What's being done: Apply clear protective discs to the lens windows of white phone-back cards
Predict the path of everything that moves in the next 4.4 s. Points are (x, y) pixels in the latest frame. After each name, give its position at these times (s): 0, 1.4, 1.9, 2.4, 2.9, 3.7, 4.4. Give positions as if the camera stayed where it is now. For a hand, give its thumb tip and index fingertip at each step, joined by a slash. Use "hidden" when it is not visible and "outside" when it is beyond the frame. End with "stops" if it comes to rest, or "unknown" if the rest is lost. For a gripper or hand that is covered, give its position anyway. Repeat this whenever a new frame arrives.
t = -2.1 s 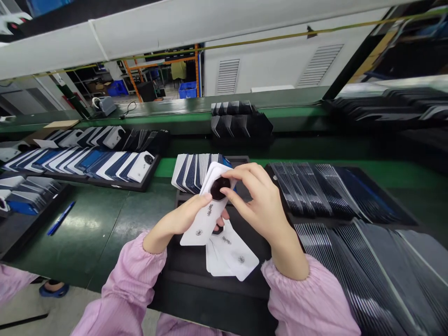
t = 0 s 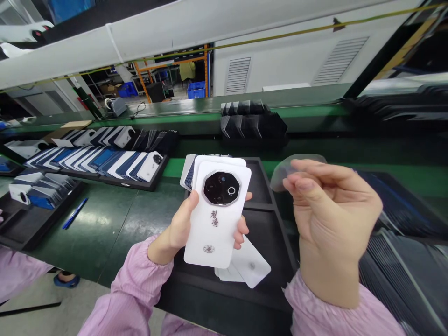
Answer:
white phone-back card: (217, 215) (235, 224) (259, 213) (253, 250) stops
white phone-back card: hidden (216, 188) (183, 169) (212, 194) (224, 214) (225, 214) (224, 209)
clear protective disc: (293, 172) (238, 197) (259, 189) hidden hidden hidden hidden
clear protective disc: hidden hidden (174, 151) (211, 169) (238, 198) (239, 194) (330, 159)
left hand: (197, 187)/(247, 198) (235, 213)/(252, 208) (187, 159)/(193, 151) (216, 190)/(232, 194) (228, 221)/(242, 228) (231, 219)/(245, 224) (229, 215)/(249, 221)
right hand: (289, 175)/(308, 171) (246, 188)/(264, 167) (253, 193)/(256, 181) (253, 184)/(247, 177) (247, 186)/(249, 191) (252, 191)/(251, 200) (326, 165)/(346, 172)

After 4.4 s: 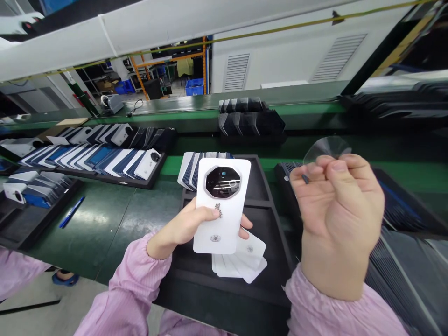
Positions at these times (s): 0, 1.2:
white phone-back card: (221, 206) (226, 215)
clear protective disc: (326, 155) (267, 192)
left hand: (225, 212)/(245, 218) (231, 220)/(250, 225)
right hand: (322, 161)/(342, 168) (275, 182)/(304, 168)

